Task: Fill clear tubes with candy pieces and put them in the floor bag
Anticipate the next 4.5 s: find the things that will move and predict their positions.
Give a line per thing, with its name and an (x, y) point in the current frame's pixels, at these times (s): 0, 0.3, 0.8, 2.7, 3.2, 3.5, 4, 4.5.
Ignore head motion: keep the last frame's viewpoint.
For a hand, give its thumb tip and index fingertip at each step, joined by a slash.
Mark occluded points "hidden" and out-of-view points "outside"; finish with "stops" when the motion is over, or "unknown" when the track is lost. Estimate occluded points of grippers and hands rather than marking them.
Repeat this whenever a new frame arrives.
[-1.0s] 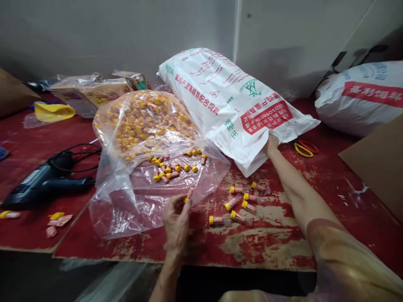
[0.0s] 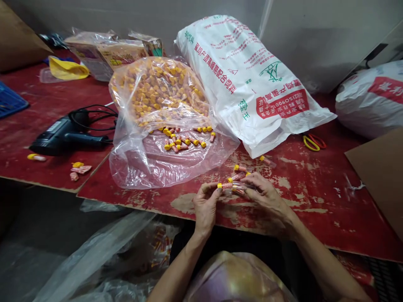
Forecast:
yellow-capped candy tube: (225, 185) (235, 192) (267, 193) hidden hidden (263, 174) stops
yellow-capped candy tube: hidden hidden hidden (189, 168) (192, 168) (194, 169) (226, 179) (227, 188)
left hand: (222, 189)/(219, 186) (228, 192)/(230, 187) (250, 190)/(258, 189) (190, 169)/(189, 170) (189, 171)/(190, 170) (191, 171)/(192, 168) (223, 183)/(217, 178) (224, 193)/(220, 188)
right hand: (244, 189)/(238, 183) (239, 196)/(232, 190) (264, 191)/(262, 194) unknown

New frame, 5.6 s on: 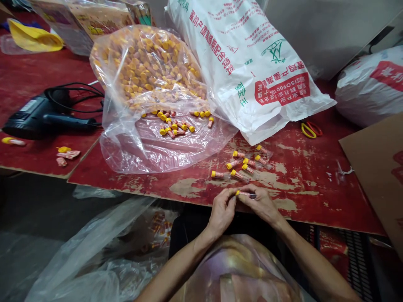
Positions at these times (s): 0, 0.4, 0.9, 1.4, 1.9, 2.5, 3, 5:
yellow-capped candy tube: (238, 175) (238, 175) (238, 175) (250, 186) (239, 194) (222, 206) (223, 201) hidden
yellow-capped candy tube: (244, 195) (237, 195) (228, 196) (220, 200) (222, 199) (217, 202) (219, 199) hidden
left hand: (236, 197)/(243, 190) (234, 193)/(236, 191) (231, 192)/(230, 189) (231, 197)/(227, 191) (233, 193)/(231, 188) (225, 194)/(228, 189) (227, 191)/(231, 185) (196, 201)/(197, 206)
right hand: (241, 194)/(238, 192) (259, 189)/(258, 188) (238, 202)/(233, 192) (248, 185)/(250, 185) (244, 182)/(247, 185) (249, 175)/(252, 175) (248, 183)/(252, 186) (254, 186)/(258, 192)

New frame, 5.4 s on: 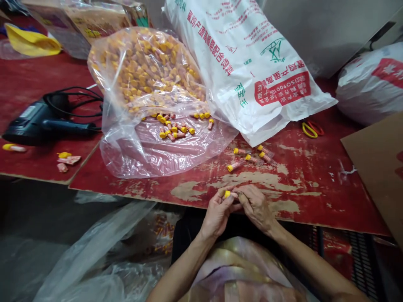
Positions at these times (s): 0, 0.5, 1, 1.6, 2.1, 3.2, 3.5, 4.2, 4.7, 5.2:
yellow-capped candy tube: (230, 195) (217, 204) (223, 203) (221, 199) (222, 200) hidden hidden hidden hidden hidden
yellow-capped candy tube: (234, 167) (241, 176) hidden hidden (225, 194) hidden hidden hidden hidden hidden
yellow-capped candy tube: (241, 152) (241, 152) (241, 152) (241, 152) (241, 152) (242, 175) (240, 179) (231, 193) (229, 199) (232, 193)
yellow-capped candy tube: (266, 157) (266, 157) (266, 157) (266, 157) (266, 157) (266, 157) (266, 157) (266, 157) (259, 177) hidden
left hand: (233, 195)/(231, 189) (226, 195)/(224, 189) (232, 195)/(230, 187) (223, 194)/(225, 184) (227, 193)/(229, 187) (155, 225)/(154, 231) unknown
right hand: (243, 191)/(236, 190) (239, 177)/(242, 178) unknown

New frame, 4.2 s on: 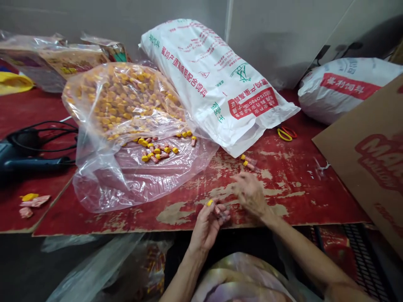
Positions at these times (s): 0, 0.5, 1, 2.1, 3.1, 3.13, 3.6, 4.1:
yellow-capped candy tube: (247, 159) (247, 159) (247, 159) (248, 179) (211, 203) (208, 208) (130, 270) hidden
yellow-capped candy tube: (249, 166) (246, 187) hidden (221, 209) (208, 217) (202, 221) (123, 279) hidden
left hand: (218, 204)/(218, 200) (216, 204)/(221, 204) (218, 199)/(224, 200) (221, 208)/(226, 202) (202, 204)/(209, 200) (200, 205)/(207, 201) (129, 264)/(131, 264) (127, 259)/(132, 259)
right hand: (235, 187)/(232, 182) (245, 183)/(249, 187) (241, 186)/(245, 189) (242, 177)/(249, 181) (215, 206)/(213, 202) (209, 212)/(207, 206) (219, 198)/(216, 196) (241, 179)/(238, 173)

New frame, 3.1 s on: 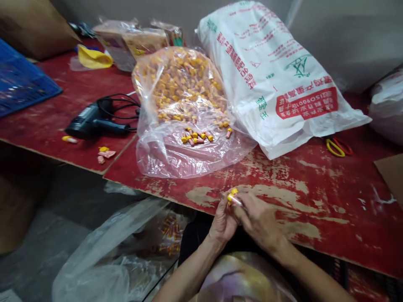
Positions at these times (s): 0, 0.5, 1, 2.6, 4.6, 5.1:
yellow-capped candy tube: (236, 200) (159, 227) hidden hidden hidden hidden
yellow-capped candy tube: (229, 210) (154, 232) hidden hidden hidden hidden
left hand: (229, 194)/(235, 193) (159, 223)/(160, 223) (158, 217)/(161, 219) unknown
right hand: (238, 204)/(235, 198) (250, 194)/(245, 191) (274, 183)/(271, 176) unknown

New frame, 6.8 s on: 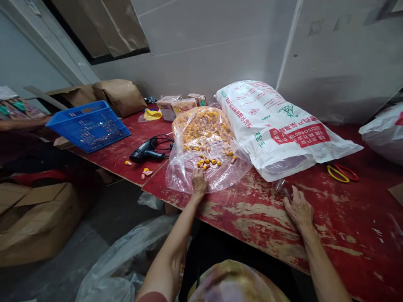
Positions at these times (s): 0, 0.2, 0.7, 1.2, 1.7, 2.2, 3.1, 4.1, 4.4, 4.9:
yellow-capped candy tube: hidden hidden (235, 189) (268, 215) (276, 217) (267, 212) (260, 213) (255, 205) (255, 205) hidden
yellow-capped candy piece: hidden hidden hidden hidden hidden hidden hidden hidden (241, 186) (253, 198)
clear plastic tube: (280, 185) (280, 185) (280, 185) (280, 185) (280, 185) (280, 185) (280, 185) (281, 184) (262, 196) (259, 202)
left hand: (204, 173)/(205, 171) (205, 167)/(205, 165) (234, 190)/(232, 187) (264, 223)/(265, 212) (268, 213)/(271, 215) (263, 210)/(263, 208) (250, 212)/(258, 209) (212, 165)/(209, 167) (240, 185)/(236, 184) (249, 197)/(255, 199)
right hand: (287, 197)/(292, 187) (291, 202)/(294, 193) (291, 205)/(294, 198) (271, 211)/(274, 206) (292, 215)/(295, 212) (284, 215)/(286, 211) (259, 211)/(259, 214) (281, 182)/(285, 183) (262, 197)/(259, 192) (254, 199)/(252, 202)

